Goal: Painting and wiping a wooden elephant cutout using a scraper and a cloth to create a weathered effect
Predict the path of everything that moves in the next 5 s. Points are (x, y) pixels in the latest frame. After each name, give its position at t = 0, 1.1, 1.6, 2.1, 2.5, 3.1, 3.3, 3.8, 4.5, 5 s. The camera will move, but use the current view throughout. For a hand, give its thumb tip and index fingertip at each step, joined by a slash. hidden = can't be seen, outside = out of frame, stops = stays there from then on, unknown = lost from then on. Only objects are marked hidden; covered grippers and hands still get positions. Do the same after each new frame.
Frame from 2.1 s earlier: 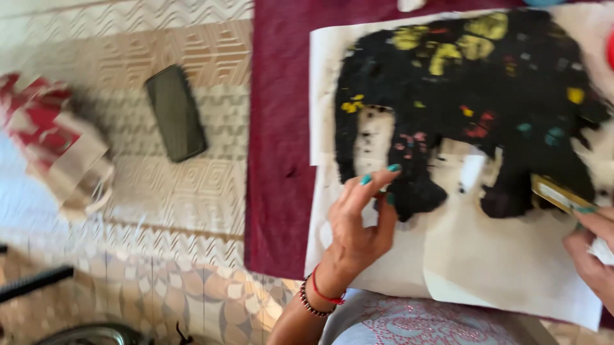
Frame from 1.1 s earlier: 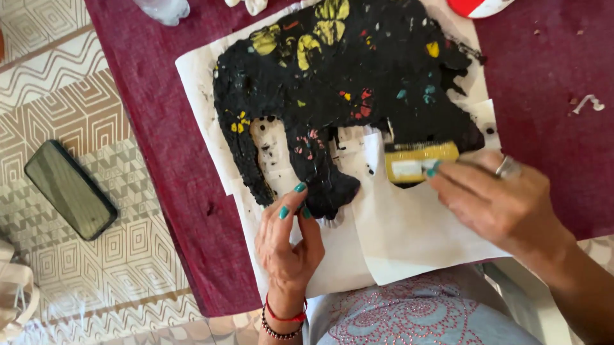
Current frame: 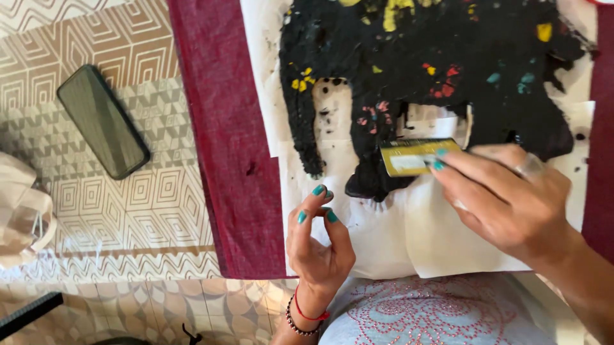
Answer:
yellow plastic scraper card: (420, 157) (378, 178) (376, 150) (403, 139) (401, 166) (413, 203) (414, 194) (405, 181) (425, 183) (418, 195)
crumpled paint-stained white cloth: hidden hidden hidden hidden hidden hidden hidden (466, 206) (489, 205) (478, 215)
left hand: (327, 216)/(308, 213) (309, 219)/(271, 211) (305, 222)/(268, 213) (304, 222)/(273, 212) (304, 219)/(272, 208) (307, 215)/(273, 205) stops
right hand: (445, 169)/(440, 170) (397, 200)/(391, 202) (400, 152)/(402, 164) (437, 150)/(426, 147) (429, 173)/(422, 180) (437, 218)/(428, 214) (451, 199)/(437, 197) (439, 183)/(429, 171) (451, 190)/(456, 170) (442, 206)/(443, 182)

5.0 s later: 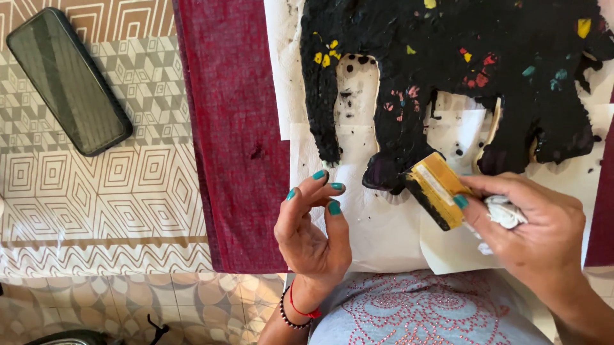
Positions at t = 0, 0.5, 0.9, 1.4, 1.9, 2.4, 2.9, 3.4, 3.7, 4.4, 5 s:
yellow plastic scraper card: (439, 190) (428, 177) (438, 164) (422, 174) (432, 185) (450, 126) (443, 134) (458, 83) (508, 9) (426, 67) (390, 60)
crumpled paint-stained white cloth: (504, 213) (453, 239) (457, 228) hidden hidden hidden hidden hidden (540, 76) hidden hidden
left hand: (331, 208)/(297, 193) (330, 209)/(299, 195) (330, 210)/(298, 195) (332, 209)/(298, 195) (334, 210)/(302, 196) (341, 188)/(307, 171) (332, 161)/(294, 139) (334, 164)/(295, 143) (333, 165)/(294, 143) (327, 166)/(288, 144) (321, 165)/(283, 144)
right hand: (464, 202)/(468, 177) (440, 211)/(436, 201) (452, 189)/(438, 188) (428, 209)/(436, 203) (432, 224)/(434, 218) (468, 162)/(454, 145) (461, 169)/(452, 158) (480, 119)/(466, 112) (536, 31)/(526, 35) (450, 94)/(443, 87) (419, 84)/(402, 80)

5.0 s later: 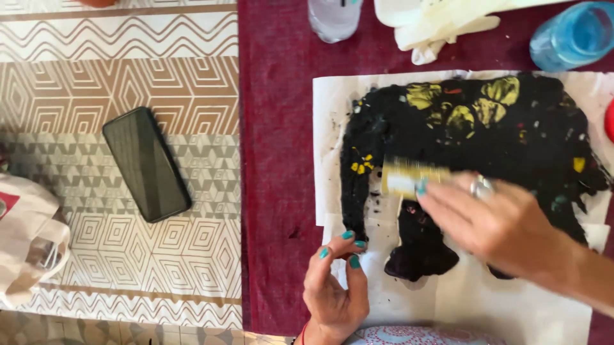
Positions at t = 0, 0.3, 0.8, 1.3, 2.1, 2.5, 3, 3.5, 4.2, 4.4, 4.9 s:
yellow plastic scraper card: (414, 179) (400, 107) (384, 134) (384, 217) (380, 236) (432, 192) (516, 170) (533, 192) (547, 155) (505, 143) (478, 133)
crumpled paint-stained white cloth: hidden (437, 148) hidden hidden hidden hidden hidden (568, 245) hidden hidden hidden
left hand: (352, 262)/(326, 251) (353, 262)/(335, 251) (341, 291)/(311, 322) (331, 293)/(285, 326) (303, 284)/(257, 301) (315, 285)/(275, 305) (331, 273)/(288, 285) (333, 268)/(299, 279) (452, 250)/(477, 235) (443, 224)/(457, 208) (421, 223)/(432, 206)
right hand: (438, 203)/(424, 198) (423, 107)/(419, 119) (406, 134)/(402, 140) (414, 242)/(399, 235) (411, 264)/(392, 255) (446, 207)/(477, 227) (569, 172)/(550, 199) (570, 210)/(555, 208) (575, 162)/(576, 164) (524, 160)/(522, 155) (501, 129)/(492, 137)

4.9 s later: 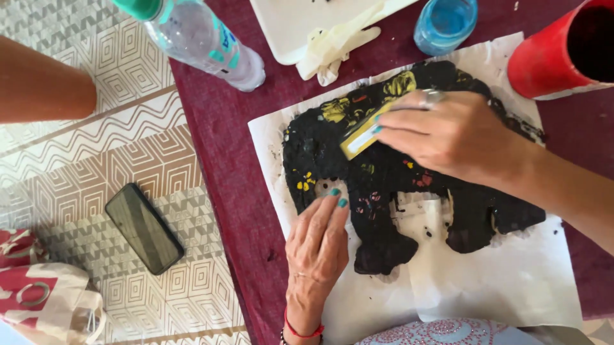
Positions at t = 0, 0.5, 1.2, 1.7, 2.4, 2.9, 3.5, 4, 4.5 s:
yellow plastic scraper card: (367, 133) (422, 146) (467, 101) (472, 127) (466, 147) (521, 128) (494, 113) (479, 117) (471, 120)
crumpled paint-stained white cloth: hidden hidden hidden hidden (523, 185) (550, 183) (536, 155) (525, 152) (514, 157)
left hand: (339, 223)/(347, 206) (343, 230)/(353, 215) (347, 229)/(356, 216) (344, 228)/(353, 212) (328, 221)/(335, 210) (295, 207)/(264, 181) (297, 194)/(263, 166) (302, 189)/(264, 160) (300, 178)/(261, 156)
right hand: (384, 125)/(380, 134) (449, 154)/(439, 160) (480, 111)/(476, 116) (502, 135)/(480, 136) (497, 165)/(498, 138) (540, 143)/(542, 133) (518, 131)/(513, 121) (500, 131)/(502, 126) (494, 134)/(494, 130)

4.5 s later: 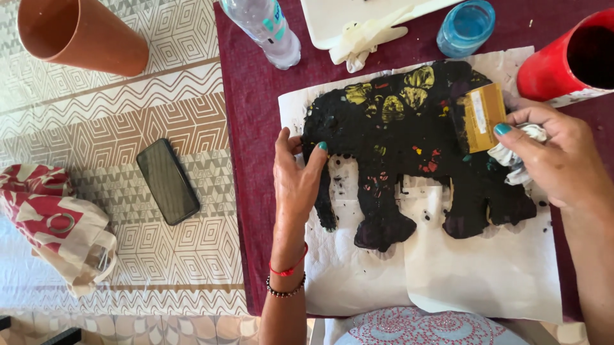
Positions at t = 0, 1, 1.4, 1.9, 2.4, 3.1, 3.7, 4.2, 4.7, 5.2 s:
black-painted wooden elephant cutout: (413, 144) (415, 147) (419, 147) (416, 149) (419, 150) (414, 149) (419, 149) (436, 157) (439, 175) (429, 179)
yellow plastic scraper card: (481, 119) (540, 114) (545, 110) (583, 135) (588, 170) (550, 180) (526, 199) (469, 231) (448, 232) (441, 231)
crumpled paint-stained white cloth: (516, 155) (574, 165) (591, 167) outside outside (598, 212) outside (521, 279) (485, 269) (475, 266)
left hand: (321, 146)/(287, 128) (296, 140)/(293, 127) (293, 148)/(293, 135) (292, 157)/(289, 132) (294, 153)/(289, 134) (294, 154)/(287, 134) (295, 155)/(285, 125) (302, 162)/(294, 126) (295, 197)/(296, 160) (300, 197)/(299, 153)
right hand: (500, 133)/(500, 130) (559, 136)/(556, 125) (566, 131)/(568, 123) (601, 158)/(602, 144) (601, 192)/(607, 193) (579, 194)/(570, 177) (571, 215)/(578, 209) (497, 246)/(497, 248) (470, 241)/(473, 238) (462, 239)/(465, 237)

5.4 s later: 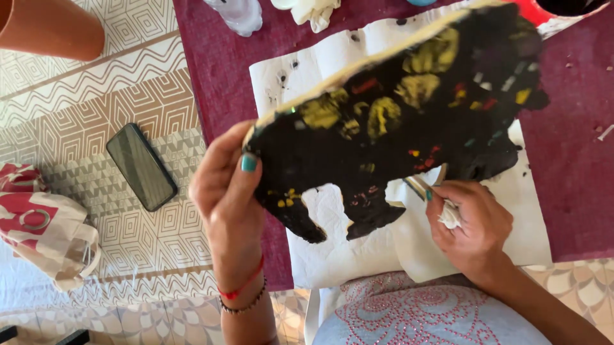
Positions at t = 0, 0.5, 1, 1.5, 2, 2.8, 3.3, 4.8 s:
black-painted wooden elephant cutout: (395, 129) (420, 141) (390, 94) (383, 127) (375, 136) (382, 121) (382, 136) (300, 185)
yellow plastic scraper card: (418, 187) (447, 196) (432, 165) (424, 181) (411, 174) (411, 174) (459, 190) hidden
crumpled paint-stained white cloth: (449, 216) (487, 240) (489, 205) (496, 203) (448, 178) (405, 191) stops
left hand: (253, 159)/(252, 125) (219, 202)/(197, 154) (218, 149)/(197, 124) (219, 183)/(211, 157) (213, 187)/(212, 163) (216, 179)/(211, 154) (223, 199)/(216, 175) (236, 311)/(217, 175)
right hand: (438, 191)/(440, 188) (471, 207)/(472, 204) (469, 183)/(474, 178) (466, 193)/(463, 181) (426, 192)/(429, 166) (437, 223)/(430, 190) (568, 139)/outside (324, 225)/(294, 183)

